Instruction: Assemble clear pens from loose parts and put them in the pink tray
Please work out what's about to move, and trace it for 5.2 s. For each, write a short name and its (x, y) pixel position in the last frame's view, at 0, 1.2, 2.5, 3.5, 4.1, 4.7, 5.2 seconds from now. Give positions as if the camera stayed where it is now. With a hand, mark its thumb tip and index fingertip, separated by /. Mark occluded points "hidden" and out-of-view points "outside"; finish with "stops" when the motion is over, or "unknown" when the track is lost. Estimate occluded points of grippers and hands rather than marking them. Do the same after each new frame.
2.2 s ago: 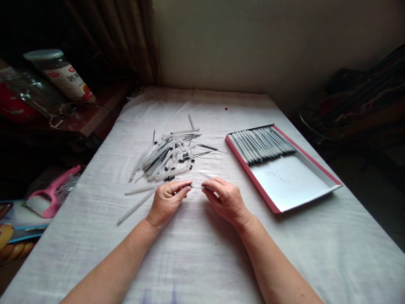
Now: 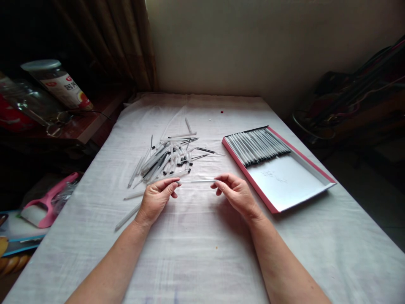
clear pen with black tip: (197, 181) (197, 183) (198, 188) (208, 179) (227, 166) (217, 185) (218, 189)
clear pen cap: hidden hidden hidden (174, 163) (175, 181) (184, 185) (188, 193)
left hand: (180, 183)/(180, 180) (180, 184)/(180, 181) (186, 190)/(185, 187) (178, 167)/(175, 165) (182, 182)/(177, 180) (187, 187)/(181, 184) (195, 193)/(190, 190)
right hand: (216, 182)/(216, 183) (214, 183)/(213, 185) (207, 194)/(205, 190) (216, 181)/(215, 183) (227, 172)/(224, 171) (212, 183)/(209, 182) (221, 178)/(205, 187)

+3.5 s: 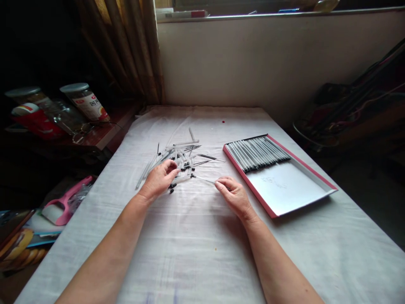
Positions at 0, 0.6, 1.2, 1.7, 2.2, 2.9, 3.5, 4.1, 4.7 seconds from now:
clear pen with black tip: (208, 182) (225, 170) (215, 187) (216, 191) (214, 193) (202, 184) (267, 153) (261, 151) hidden
clear pen cap: (177, 167) (177, 182) (186, 187) (189, 194) (190, 196) (183, 186) hidden hidden hidden
left hand: (180, 170)/(178, 169) (183, 184)/(179, 182) (188, 188)/(183, 187) (195, 194)/(191, 192) (195, 195)/(192, 195) (188, 187)/(186, 186) (187, 187)/(187, 185) (187, 188)/(187, 186) (175, 183)/(178, 182)
right hand: (215, 184)/(214, 186) (224, 175)/(222, 175) (211, 185)/(208, 184) (218, 180)/(205, 190) (214, 181)/(203, 193) (218, 178)/(218, 182) (270, 155)/(276, 157) (263, 159)/(263, 160) (206, 154)/(203, 152)

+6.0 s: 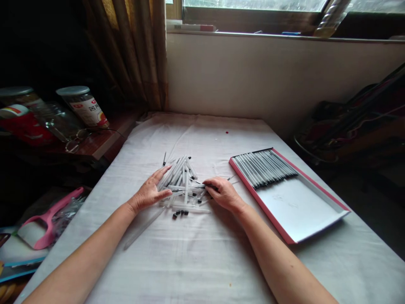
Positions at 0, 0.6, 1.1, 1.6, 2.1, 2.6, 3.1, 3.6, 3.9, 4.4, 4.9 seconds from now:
pile of loose pen parts: (181, 184) (188, 189) (192, 190) (188, 194) (190, 195) (191, 194) (197, 189) (193, 186) stops
clear pen barrel: hidden hidden hidden hidden hidden hidden hidden (204, 214) (198, 209) (193, 213) (192, 206)
thin ink refill: hidden hidden hidden hidden hidden hidden hidden hidden (226, 199) (222, 200) (218, 194)
left hand: (172, 190)/(171, 166) (199, 176)/(201, 167) (205, 163)/(202, 158) (153, 173)/(154, 172) (173, 150)/(179, 153) (180, 225)/(170, 193) (191, 196)/(188, 181) (198, 218)/(198, 213) (189, 209)/(186, 205) (188, 207)/(185, 204) (188, 207)/(179, 204)
right hand: (206, 187)/(202, 185) (221, 188)/(217, 184) (223, 187)/(219, 182) (222, 187)/(219, 183) (222, 188)/(218, 183) (230, 185)/(227, 179) (240, 197)/(237, 187) (208, 220)/(203, 212) (227, 203)/(222, 198) (222, 202)/(219, 201) (230, 199)/(226, 198)

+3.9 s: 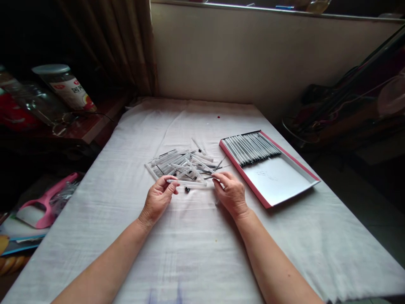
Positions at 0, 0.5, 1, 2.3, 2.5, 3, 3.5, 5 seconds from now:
clear pen barrel: (187, 183) (182, 187) (181, 181) (181, 180) (181, 177) (194, 182) (180, 175) (192, 182)
thin ink refill: (213, 176) (211, 177) (206, 172) (222, 169) (219, 170) (200, 180) hidden hidden
small black pen tip: hidden hidden hidden hidden hidden hidden (196, 188) (207, 178)
left hand: (178, 183)/(176, 181) (177, 181)/(175, 180) (177, 182)/(170, 181) (174, 178)/(166, 180) (173, 178)/(166, 180) (185, 188)/(181, 189) (177, 183)/(177, 182) (179, 189)/(181, 185)
right hand: (214, 180)/(210, 175) (210, 180)/(208, 179) (216, 175)/(214, 175) (221, 171)/(241, 156) (226, 169)/(237, 160) (215, 176)/(202, 174) (197, 184)/(193, 189) (209, 180)/(205, 177)

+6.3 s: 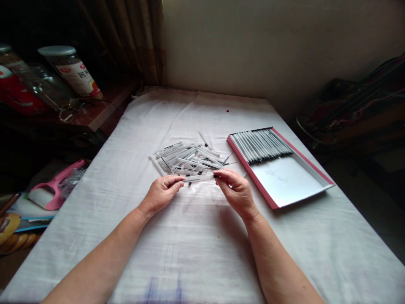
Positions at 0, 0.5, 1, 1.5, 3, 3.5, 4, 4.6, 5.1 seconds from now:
clear pen barrel: (199, 177) (198, 178) (200, 178) (200, 179) (198, 179) (199, 178) (200, 179) (203, 178) (220, 166)
left hand: (184, 183)/(186, 180) (183, 183)/(186, 181) (184, 184)/(187, 181) (184, 185)/(187, 182) (185, 179)/(182, 186) (187, 183)/(185, 181) (187, 185)/(187, 182) (190, 185)/(191, 181) (193, 156)/(197, 155)
right hand: (217, 179)/(213, 175) (216, 179)/(213, 178) (218, 177)/(215, 186) (216, 179)/(215, 186) (216, 179)/(215, 182) (216, 176)/(215, 180) (216, 175)/(216, 180) (219, 175)/(218, 173) (239, 166)/(236, 168)

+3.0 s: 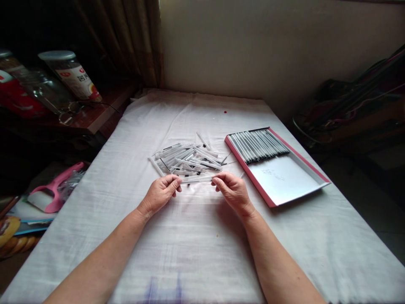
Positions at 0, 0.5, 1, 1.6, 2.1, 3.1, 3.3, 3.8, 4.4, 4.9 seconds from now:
clear pen barrel: (197, 179) (197, 178) (198, 179) (202, 178) (218, 166) (211, 167) (202, 173) (198, 176) (198, 177) (199, 183)
clear pen cap: hidden hidden hidden hidden hidden (177, 154) (176, 167) (175, 174) (177, 176) (184, 183)
left hand: (183, 179)/(181, 186) (186, 183)/(184, 181) (186, 185)/(185, 182) (188, 185)/(190, 181) (192, 156)/(196, 156) (180, 157)/(179, 151) (178, 168)/(176, 162) (180, 174)/(176, 172) (181, 176)/(177, 175) (185, 183)/(189, 184)
right hand: (214, 179)/(213, 182) (214, 176)/(214, 180) (214, 175)/(214, 180) (217, 175)/(216, 173) (236, 166)/(233, 167) (228, 170)/(227, 171) (221, 175)/(216, 173) (218, 176)/(213, 176) (216, 178)/(212, 178) (214, 186)/(209, 181)

